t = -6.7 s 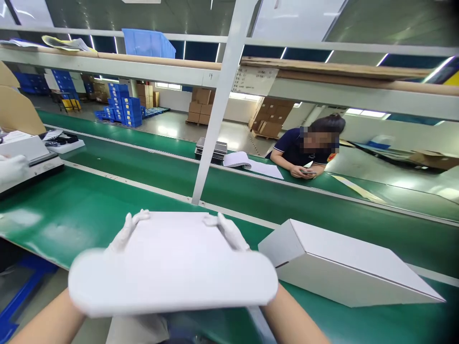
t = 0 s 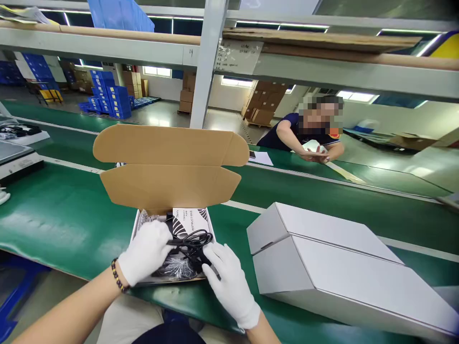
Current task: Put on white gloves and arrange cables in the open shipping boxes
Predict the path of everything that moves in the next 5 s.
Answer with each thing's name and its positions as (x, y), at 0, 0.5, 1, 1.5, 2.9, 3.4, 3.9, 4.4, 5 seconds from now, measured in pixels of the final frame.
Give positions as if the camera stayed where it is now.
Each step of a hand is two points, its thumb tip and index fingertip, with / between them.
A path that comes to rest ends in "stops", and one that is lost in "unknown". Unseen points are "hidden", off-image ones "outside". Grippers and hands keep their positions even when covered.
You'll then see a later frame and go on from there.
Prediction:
white shipping box with brown-lined lid: (174, 247) (175, 244) (173, 245) (174, 247) (175, 247) (168, 246) (169, 246) (173, 262) (174, 267)
bundle of black cables: (188, 247) (186, 247) (184, 248) (185, 253) (181, 255) (186, 252) (180, 252) hidden hidden
left hand: (171, 243)/(169, 243) (167, 254)/(178, 242) (166, 244)/(177, 237) (168, 243)/(174, 240) (183, 291)/(185, 262) (182, 292)/(186, 259) (90, 176)/(119, 180) (137, 223)/(146, 217) (154, 291)/(156, 250)
right hand: (208, 266)/(204, 251) (207, 264)/(198, 259) (207, 266)/(202, 265) (202, 274)/(202, 278) (175, 235)/(172, 218) (185, 211)/(184, 198) (256, 187)/(231, 189) unknown

